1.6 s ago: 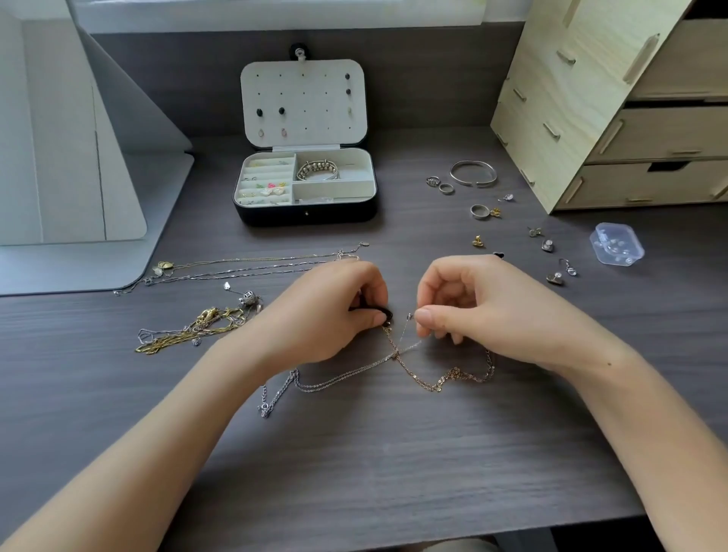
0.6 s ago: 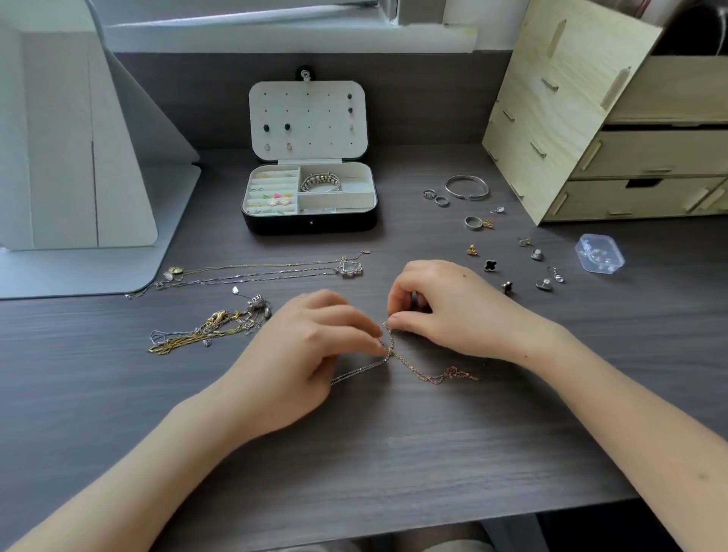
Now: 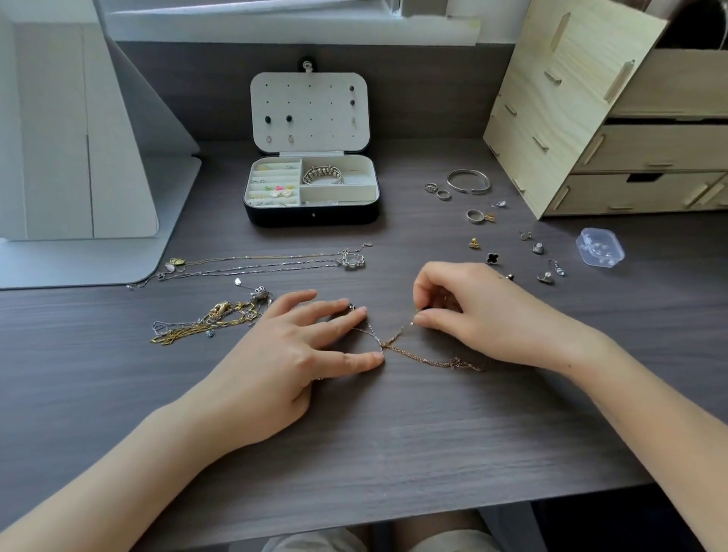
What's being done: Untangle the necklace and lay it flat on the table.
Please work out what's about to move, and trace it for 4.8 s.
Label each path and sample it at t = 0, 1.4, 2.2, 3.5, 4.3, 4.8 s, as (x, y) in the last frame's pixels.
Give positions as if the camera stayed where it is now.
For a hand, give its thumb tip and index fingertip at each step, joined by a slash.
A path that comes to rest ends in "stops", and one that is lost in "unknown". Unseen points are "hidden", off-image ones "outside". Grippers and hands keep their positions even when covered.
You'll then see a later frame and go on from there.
rose-gold necklace with black swan pendant: (415, 357) (408, 361) (399, 375) (368, 349) stops
thin silver necklace: (364, 331) (364, 331) (344, 376) (321, 333) (256, 278) (231, 296)
left hand: (304, 353)/(376, 351) (291, 339)/(360, 336) (293, 393)/(320, 380) (182, 284)/(168, 305) (177, 264)/(176, 267) (162, 283)/(161, 283)
right hand: (410, 315)/(420, 311) (457, 343)/(472, 352) (278, 296)/(278, 296) (442, 249)/(435, 243) (379, 255)/(366, 255) (356, 259)/(357, 262)

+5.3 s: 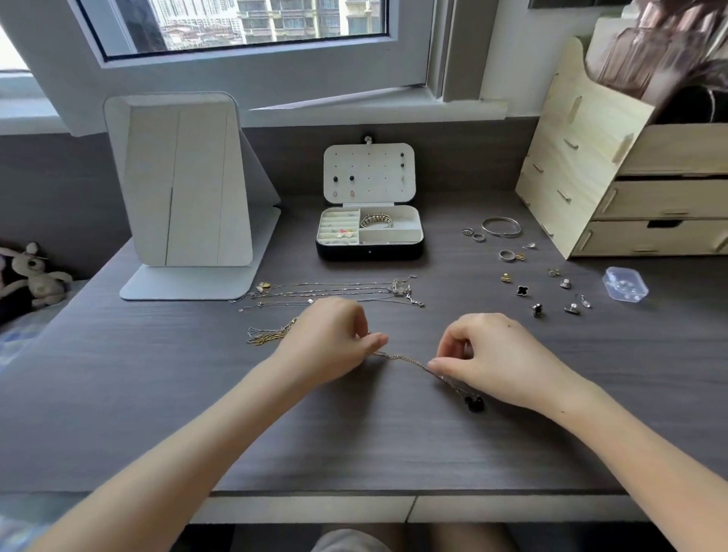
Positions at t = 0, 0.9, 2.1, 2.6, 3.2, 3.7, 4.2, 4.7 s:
rose-gold necklace with black swan pendant: (409, 361) (366, 325) (326, 352) stops
tangled gold chain and silver ball-pendant necklace: (271, 335) (271, 335) (271, 335) (281, 328) (276, 324) (295, 321) (296, 304) (356, 271)
silver chain with small bead: hidden hidden hidden hidden (315, 324) (320, 324) (319, 321) (333, 316)
left hand: (387, 329)/(363, 334) (248, 266)/(254, 278) (217, 337)/(223, 334) (240, 319)/(251, 316) (309, 310)/(313, 302) (300, 327)/(296, 322) (294, 285)/(294, 289) (366, 249)/(368, 249)
right hand: (423, 359)/(437, 360) (453, 349)/(463, 353) (359, 314)/(374, 314) (319, 311)/(330, 316) (295, 264)/(306, 271) (336, 279)/(343, 287) (345, 267)/(344, 276) (432, 233)/(417, 242)

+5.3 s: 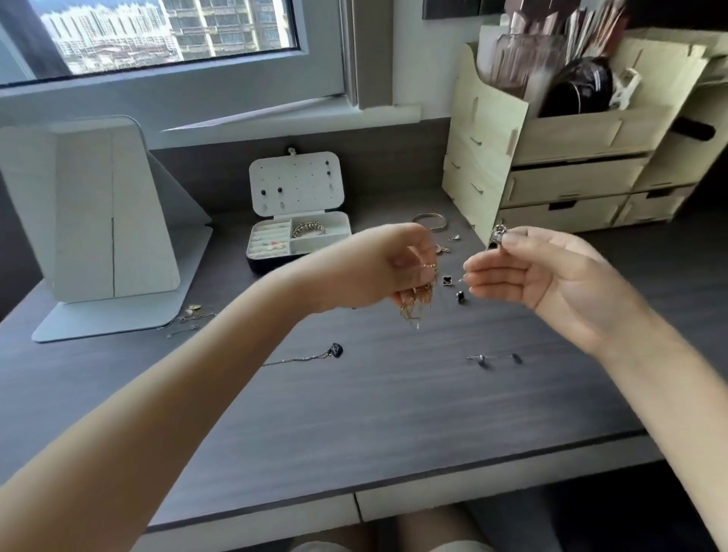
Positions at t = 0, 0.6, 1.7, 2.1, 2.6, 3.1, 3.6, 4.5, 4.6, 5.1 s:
rose-gold necklace with black swan pendant: (293, 360) (293, 360) (289, 349) (284, 325) (238, 329) stops
tangled gold chain and silver ball-pendant necklace: (416, 296) (352, 385) (343, 381) (343, 381) (349, 377) (338, 369) (328, 374) (333, 384) (336, 384) (351, 381)
silver chain with small bead: (480, 360) hidden (377, 362) stops
left hand: (433, 270)/(432, 271) (352, 379)/(350, 378) (262, 350)/(240, 354) (267, 324)/(254, 331) (331, 383)/(349, 377) (313, 388)/(321, 358) (309, 389)/(318, 384) (312, 387)/(304, 395) (316, 382)/(304, 392) (345, 381)/(340, 380)
right hand: (502, 242)/(489, 250) (416, 365)/(432, 378) (318, 325)/(324, 318) (336, 313)/(344, 311) (394, 392)/(407, 377) (385, 388)/(399, 382) (338, 358)/(344, 356) (355, 360)/(357, 369) (358, 361)/(363, 372) (362, 348)/(364, 357)

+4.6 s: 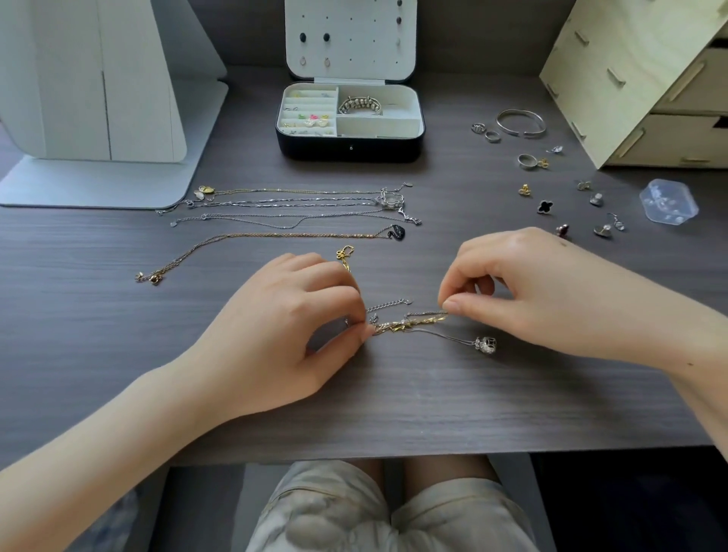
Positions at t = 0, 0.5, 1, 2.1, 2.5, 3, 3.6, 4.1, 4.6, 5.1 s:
tangled gold chain and silver ball-pendant necklace: (398, 324) (417, 323) (413, 298) (395, 304) (433, 285) (452, 271) (457, 284) (447, 277) (448, 278) (411, 291)
silver chain with small bead: (472, 310) (472, 310) (472, 310) (444, 274) (487, 227) (514, 217) (525, 185) (562, 159) (614, 156) (407, 124)
left hand: (373, 319)/(352, 327) (407, 321)/(398, 318) (402, 272)/(401, 280) (399, 212)/(403, 212) (410, 233)/(409, 235) (449, 259)/(444, 265) (471, 261)/(461, 264) (449, 259)/(461, 251) (457, 259)/(457, 254) (347, 151)/(342, 209)
right hand: (440, 302)/(436, 315) (447, 286)/(445, 297) (441, 248)/(435, 253) (454, 283)/(463, 290) (500, 216)/(508, 229) (507, 198)/(517, 215) (512, 153)/(530, 171) (570, 128)/(590, 155) (595, 99)/(622, 130) (421, 130)/(435, 151)

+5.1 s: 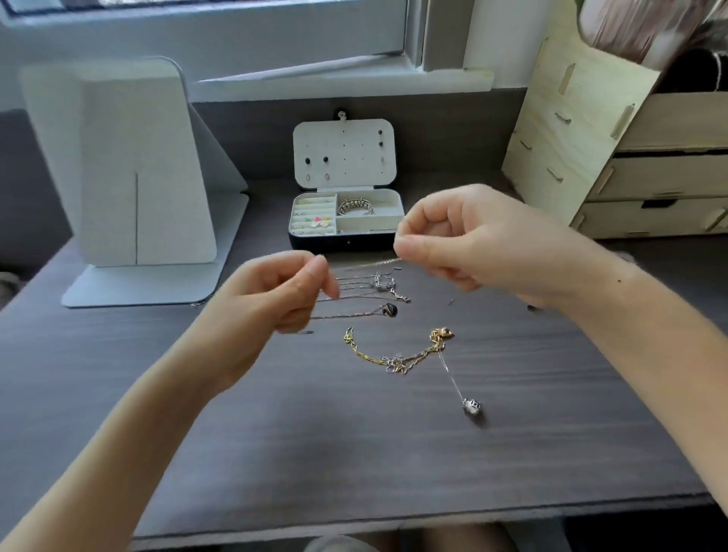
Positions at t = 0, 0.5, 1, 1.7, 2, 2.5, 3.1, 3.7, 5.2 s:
tangled gold chain and silver ball-pendant necklace: (404, 362) (404, 362) (404, 362) (426, 350) (427, 345) (435, 323) (432, 315) (417, 321) (426, 321)
silver chain with small bead: (370, 264) (243, 350) (233, 355) stops
left hand: (337, 266)/(336, 305) (192, 358)/(176, 380) (170, 332)/(156, 346) (403, 354)/(392, 348) (392, 331)/(384, 336) (380, 328)/(374, 334) (378, 361)/(374, 354) (346, 365)/(340, 367) (418, 313)/(418, 321)
right hand: (390, 246)/(401, 260) (307, 319)/(309, 317) (368, 297)/(367, 302) (439, 329)/(448, 330) (452, 302)/(461, 301) (489, 289)/(481, 288) (489, 279)/(479, 278) (480, 280)/(473, 281) (426, 308)/(432, 317)

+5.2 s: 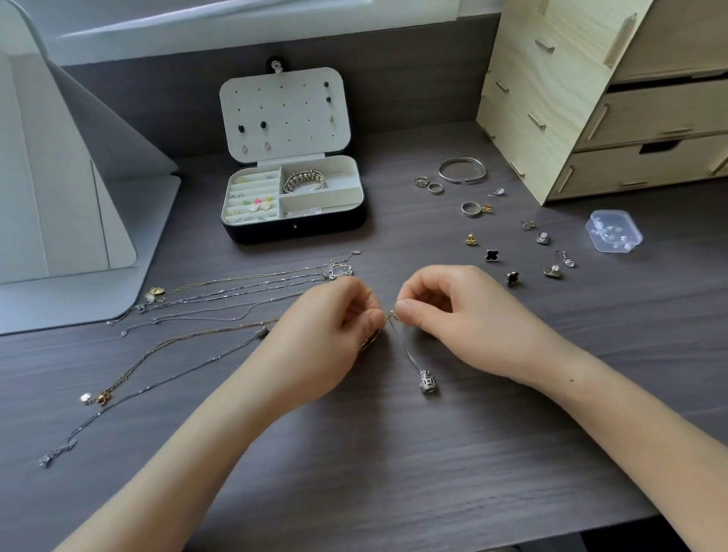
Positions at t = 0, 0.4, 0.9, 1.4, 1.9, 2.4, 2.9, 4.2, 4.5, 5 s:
tangled gold chain and silver ball-pendant necklace: (391, 318) (396, 313) (408, 312) (415, 305) (397, 330) (402, 312) (415, 317) (412, 307) (417, 310) (411, 302)
left hand: (380, 309)/(379, 321) (373, 301)/(375, 312) (389, 309)/(388, 306) (391, 304)/(392, 318) (389, 310)/(394, 317) (392, 302)/(389, 304) (408, 304)/(404, 309) (385, 292)/(389, 300) (388, 296)/(400, 303) (366, 263)/(372, 282)
right hand: (389, 303)/(396, 315) (409, 293)/(413, 304) (420, 296)/(431, 280) (441, 302)/(442, 271) (399, 314)/(379, 311) (397, 314)/(403, 318) (418, 304)/(402, 289) (420, 314)/(419, 315) (426, 303)/(419, 305) (429, 285)/(433, 293)

